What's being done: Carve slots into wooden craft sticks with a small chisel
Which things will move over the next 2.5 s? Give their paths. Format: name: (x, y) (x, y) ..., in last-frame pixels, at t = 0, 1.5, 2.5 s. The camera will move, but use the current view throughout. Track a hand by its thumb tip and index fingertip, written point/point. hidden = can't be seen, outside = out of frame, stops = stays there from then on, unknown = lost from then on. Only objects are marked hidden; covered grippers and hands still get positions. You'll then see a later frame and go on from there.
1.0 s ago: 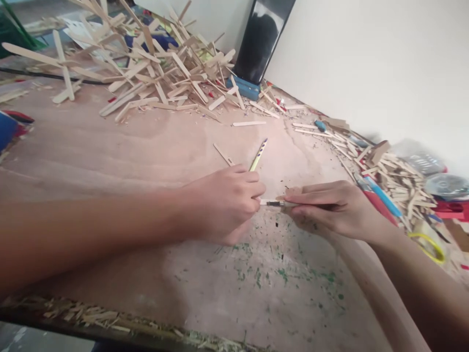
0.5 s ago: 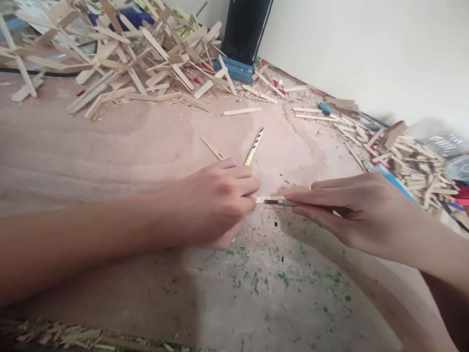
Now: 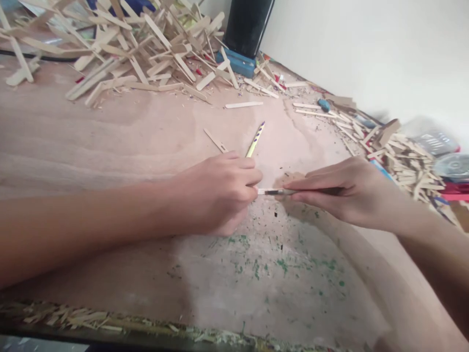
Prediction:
small wooden-handled chisel: (304, 193) (348, 145) (321, 152)
left hand: (238, 195)/(235, 207) (247, 179)/(249, 189) (254, 185)/(256, 190)
right hand: (291, 195)/(278, 191) (337, 119)/(318, 149) (325, 76)/(326, 148)

